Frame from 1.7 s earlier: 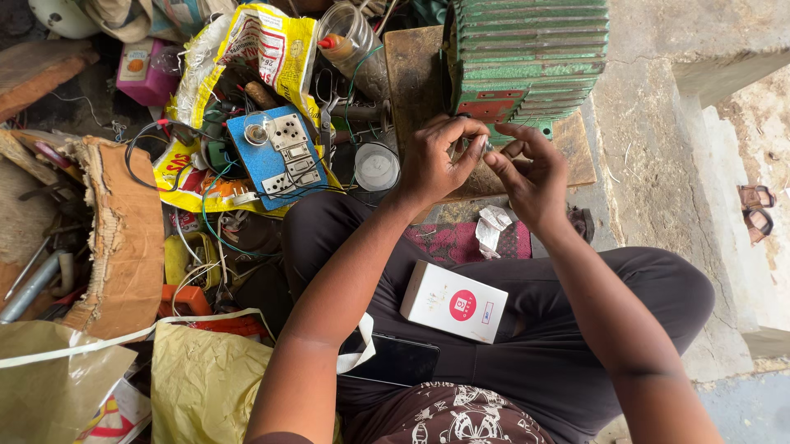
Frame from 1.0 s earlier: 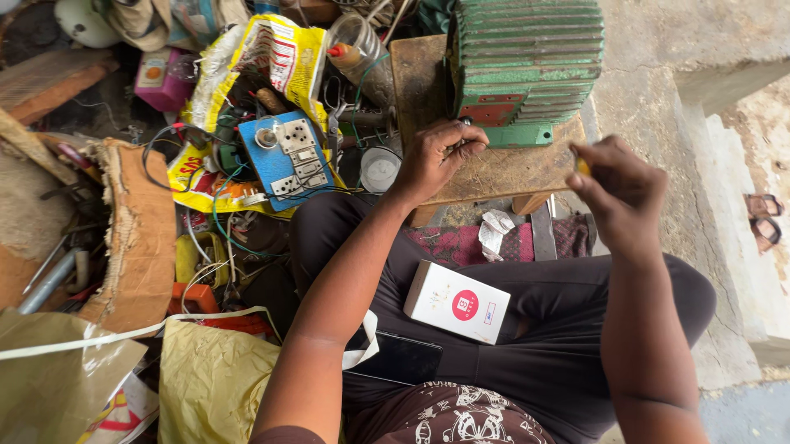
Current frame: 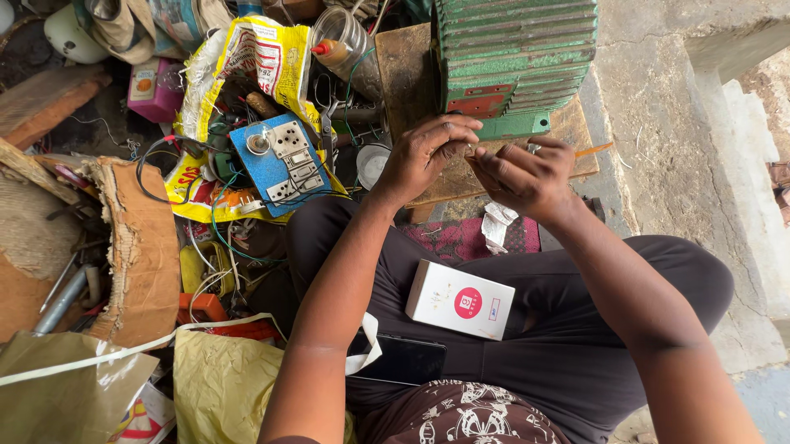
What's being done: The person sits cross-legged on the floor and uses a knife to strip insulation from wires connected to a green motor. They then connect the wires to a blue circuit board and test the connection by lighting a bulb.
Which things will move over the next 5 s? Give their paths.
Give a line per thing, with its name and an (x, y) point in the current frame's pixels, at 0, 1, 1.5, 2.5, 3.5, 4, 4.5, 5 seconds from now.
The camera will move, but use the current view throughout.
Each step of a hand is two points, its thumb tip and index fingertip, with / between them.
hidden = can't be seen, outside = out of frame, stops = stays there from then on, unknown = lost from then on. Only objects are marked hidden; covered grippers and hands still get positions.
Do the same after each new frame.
orange hacksaw-blade knife: (549, 154) (542, 155) (543, 168) (489, 174) (565, 176) (567, 171) (577, 121) (544, 155)
bunch of thin motor lead wires: (462, 150) (463, 146) (450, 149) (446, 143) (446, 149) stops
right hand: (476, 156)/(484, 164) (475, 159)/(489, 165) (479, 192)/(525, 153) (465, 184)/(481, 164) (499, 175)/(524, 164) (506, 175)/(531, 154) (554, 123)/(587, 112) (483, 167)/(509, 142)

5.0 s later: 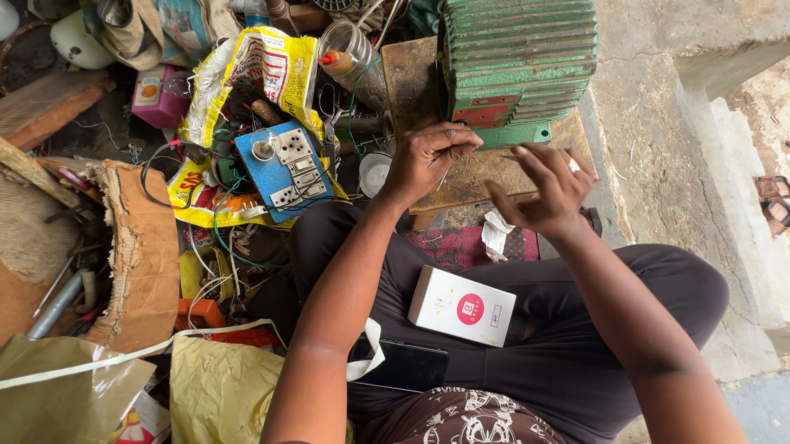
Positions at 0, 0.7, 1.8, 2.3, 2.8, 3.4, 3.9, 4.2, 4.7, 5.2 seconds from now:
orange hacksaw-blade knife: (549, 165) hidden hidden (535, 151) (508, 154) (481, 157) (558, 160) (535, 153) (555, 215) (502, 168)
right hand: (489, 176)/(516, 153) (478, 220)/(490, 218) (503, 244)/(529, 229) (464, 153)/(464, 132) (481, 261)/(488, 249) (481, 169)/(488, 152) (498, 175)/(511, 133) (464, 158)/(461, 144) (492, 212)/(496, 185) (477, 164)/(480, 134)

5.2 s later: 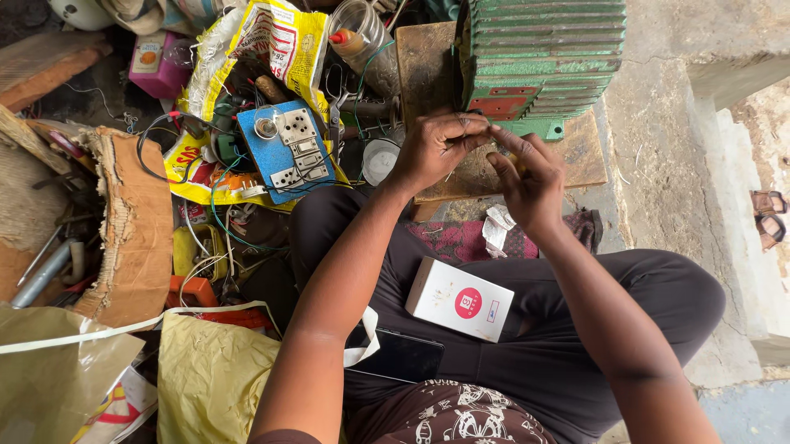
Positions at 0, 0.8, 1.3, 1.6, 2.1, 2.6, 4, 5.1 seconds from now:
orange hacksaw-blade knife: (518, 163) (579, 158) (545, 167) (558, 172) (548, 203) (522, 158) (568, 158) (552, 165)
right hand: (493, 157)/(500, 127) (548, 160)/(559, 137) (487, 142)/(488, 140) (508, 159)/(494, 154) (542, 203)/(566, 170) (507, 166)/(522, 136) (553, 160)/(564, 140) (487, 170)/(496, 144)

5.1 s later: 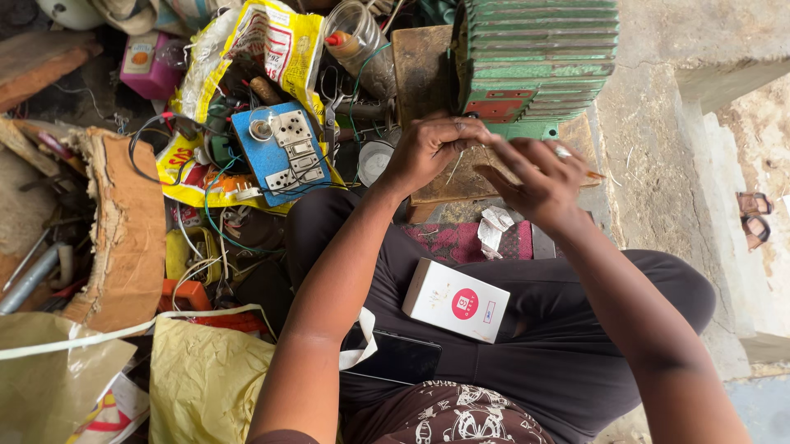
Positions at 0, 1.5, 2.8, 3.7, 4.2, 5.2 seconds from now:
orange hacksaw-blade knife: (549, 165) (533, 164) (568, 162) (525, 167) (483, 173) (552, 137)
left hand: (471, 144)/(486, 135) (478, 147)/(483, 136) (480, 139)/(483, 131) (466, 140)/(486, 131) (476, 136)/(480, 113) (474, 128)/(455, 129)
right hand: (485, 170)/(495, 144) (484, 167)/(480, 158) (540, 157)/(557, 136) (484, 158)/(483, 145) (472, 181)/(497, 143) (522, 147)/(543, 119)

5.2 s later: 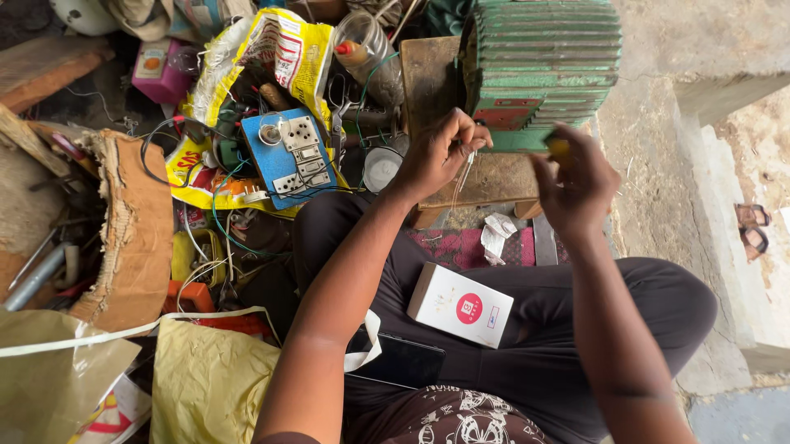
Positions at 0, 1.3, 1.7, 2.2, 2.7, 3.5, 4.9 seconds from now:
orange hacksaw-blade knife: (559, 148) hidden (567, 147) (565, 147) (572, 142) hidden (502, 175)
left hand: (482, 137)/(463, 138) (482, 136)/(463, 131) (483, 139)/(466, 133) (484, 140)/(468, 132) (483, 138)/(468, 131) (480, 142)/(480, 124) (488, 136)/(482, 124)
right hand: (529, 156)/(551, 130) (511, 166)/(522, 148) (492, 169)/(493, 138) (503, 152)/(498, 127) (493, 150)/(497, 140) (516, 168)/(531, 155) (501, 181)/(495, 168)

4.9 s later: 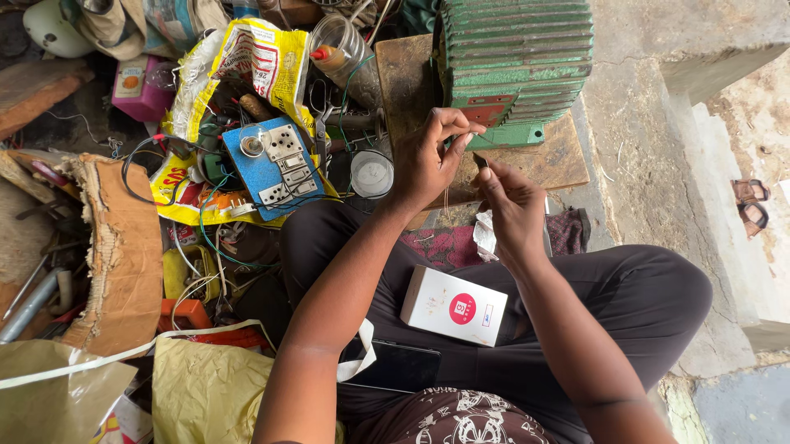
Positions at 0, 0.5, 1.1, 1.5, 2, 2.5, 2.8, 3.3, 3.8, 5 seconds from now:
orange hacksaw-blade knife: (486, 170) (506, 175) (501, 169) (487, 156) (511, 162) (538, 169) (548, 198) hidden hidden (479, 167)
bunch of thin motor lead wires: (452, 148) (460, 136) (456, 164) (473, 142) (456, 155) (457, 153) (452, 156) (454, 146) (459, 150) (472, 151)
left hand: (468, 133)/(461, 121) (477, 134)/(470, 109) (475, 131)/(481, 120) (474, 134)/(481, 124) (466, 134)/(484, 129) (470, 139)/(477, 131) (472, 140)/(475, 130) (460, 153)/(471, 133) (466, 155)/(474, 150) (474, 152)/(482, 108)
right hand: (485, 177)/(479, 164) (499, 180)/(493, 155) (498, 172)/(489, 156) (485, 163)/(493, 137) (531, 181)/(537, 163) (488, 154)/(498, 132) (505, 180)/(520, 169) (468, 185)/(476, 169) (480, 204)/(481, 198) (470, 169)/(482, 149)

